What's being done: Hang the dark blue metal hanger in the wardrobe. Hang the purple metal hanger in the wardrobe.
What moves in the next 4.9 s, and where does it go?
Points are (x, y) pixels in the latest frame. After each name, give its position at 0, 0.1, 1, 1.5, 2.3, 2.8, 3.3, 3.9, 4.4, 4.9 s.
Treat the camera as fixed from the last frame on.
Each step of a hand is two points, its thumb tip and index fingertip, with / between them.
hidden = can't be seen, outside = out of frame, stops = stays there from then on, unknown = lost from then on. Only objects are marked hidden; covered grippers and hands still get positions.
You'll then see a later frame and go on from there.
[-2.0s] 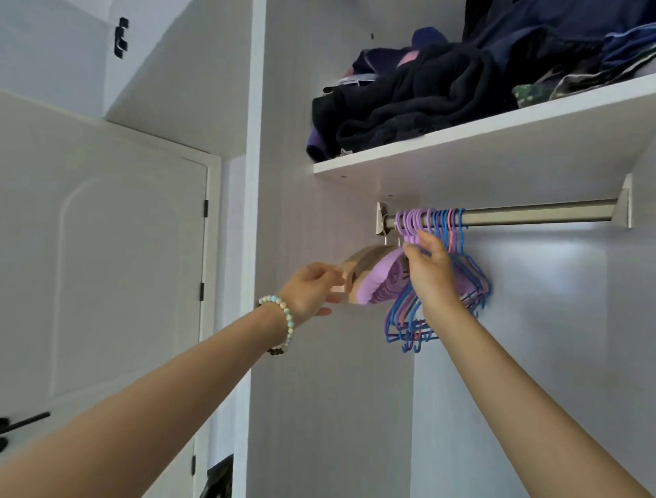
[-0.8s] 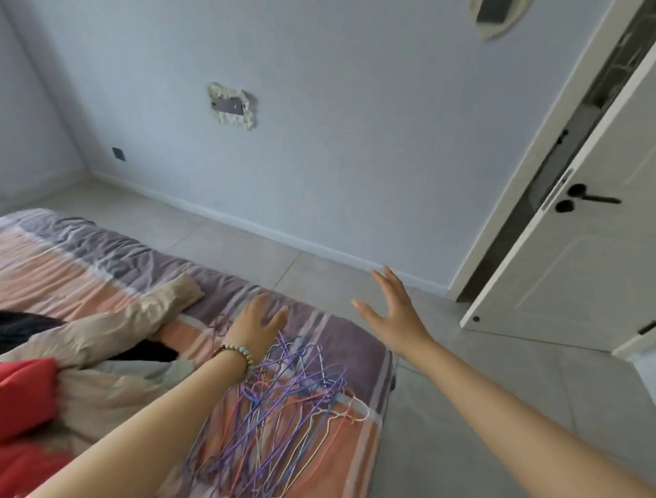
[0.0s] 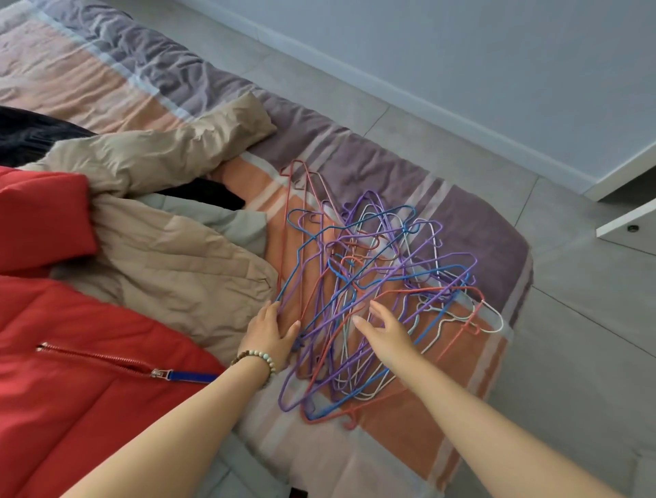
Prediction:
dark blue metal hanger: (341, 257) (341, 257) (425, 161) outside hidden hidden hidden hidden hidden hidden
left hand: (298, 320)/(275, 299) (293, 319)/(270, 300) (361, 208)/(379, 221) unknown
right hand: (353, 315)/(367, 299) (342, 310)/(353, 296) (432, 225)/(429, 221) unknown

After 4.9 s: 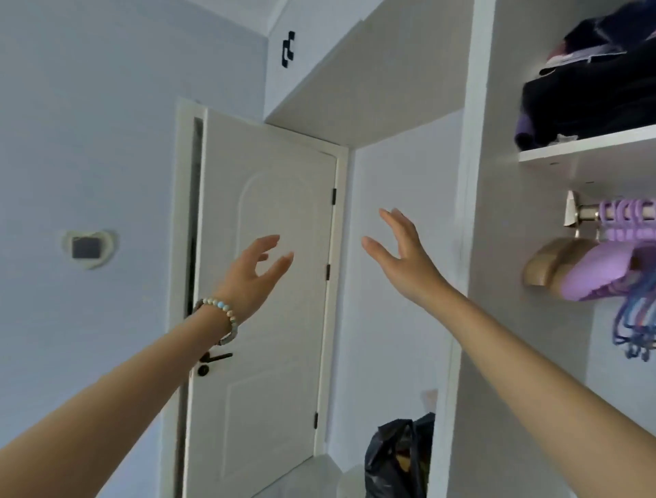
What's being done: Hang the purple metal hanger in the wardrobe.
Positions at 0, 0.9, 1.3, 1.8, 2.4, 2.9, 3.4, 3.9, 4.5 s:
purple metal hanger: outside outside outside outside outside outside (204, 371) (490, 337) outside
left hand: (291, 252)/(281, 234) outside unknown
right hand: (365, 234)/(381, 205) outside outside outside outside outside (121, 337)/(110, 348) (403, 280)/(392, 294) outside

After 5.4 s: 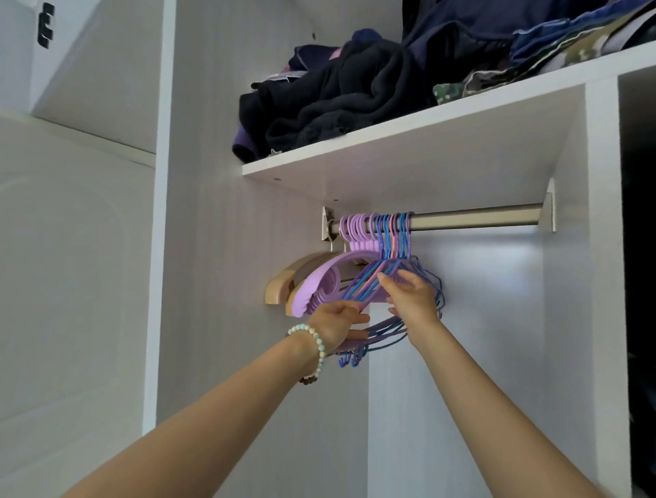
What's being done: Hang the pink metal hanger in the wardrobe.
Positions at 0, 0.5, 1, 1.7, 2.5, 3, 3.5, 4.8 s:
left hand: (357, 306)/(364, 307) (193, 262)/(202, 258) outside unknown
right hand: (380, 271)/(392, 269) (280, 229)/(297, 211) outside unknown

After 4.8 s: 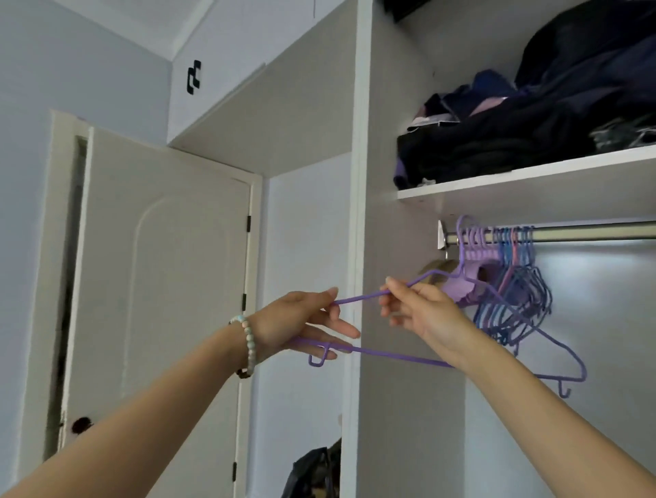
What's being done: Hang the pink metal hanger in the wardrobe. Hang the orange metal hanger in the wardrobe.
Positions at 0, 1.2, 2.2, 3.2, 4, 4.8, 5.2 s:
purple metal hanger: (451, 323) (535, 303) (523, 305) stops
left hand: (339, 290)/(337, 320) (513, 285)/(522, 298) (247, 278)/(241, 270) unknown
right hand: (387, 282)/(379, 293) (515, 277)/(513, 274) (305, 254)/(321, 239) unknown

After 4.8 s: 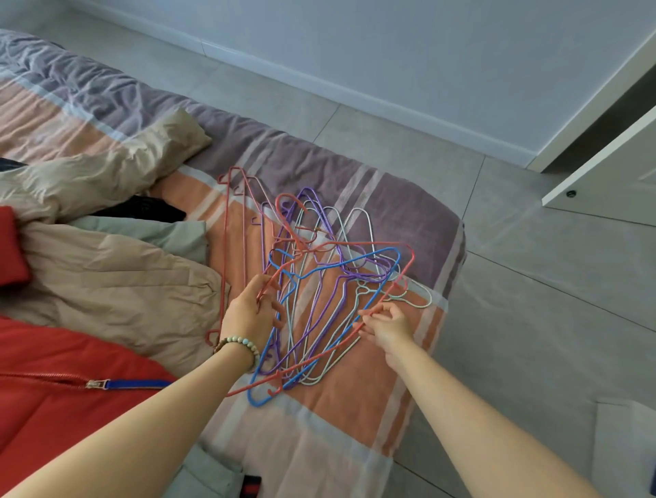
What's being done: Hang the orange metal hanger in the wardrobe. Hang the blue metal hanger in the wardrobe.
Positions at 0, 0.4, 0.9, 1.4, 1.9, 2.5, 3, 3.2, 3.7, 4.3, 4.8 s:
orange-red metal hanger: (328, 300) (358, 267) outside hidden hidden hidden hidden hidden hidden hidden hidden
left hand: (263, 296)/(281, 286) (295, 287)/(302, 287) outside unknown
right hand: (367, 322)/(372, 313) (417, 282)/(419, 269) outside unknown

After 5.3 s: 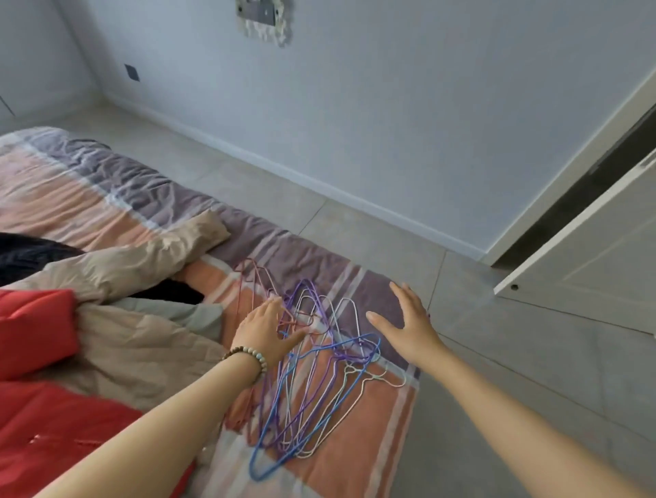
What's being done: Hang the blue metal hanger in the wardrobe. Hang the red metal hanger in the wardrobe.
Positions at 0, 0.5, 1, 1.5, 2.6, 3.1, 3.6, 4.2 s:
blue metal hanger: (310, 385) (310, 385) (306, 382) (338, 376) outside hidden hidden hidden
left hand: (310, 325)/(279, 291) (289, 394)/(274, 375) (282, 393)/(279, 386) (307, 388)/(324, 390) outside unknown
right hand: (367, 312)/(389, 280) (337, 378)/(353, 374) (335, 383)/(338, 382) (329, 391)/(339, 390) outside unknown

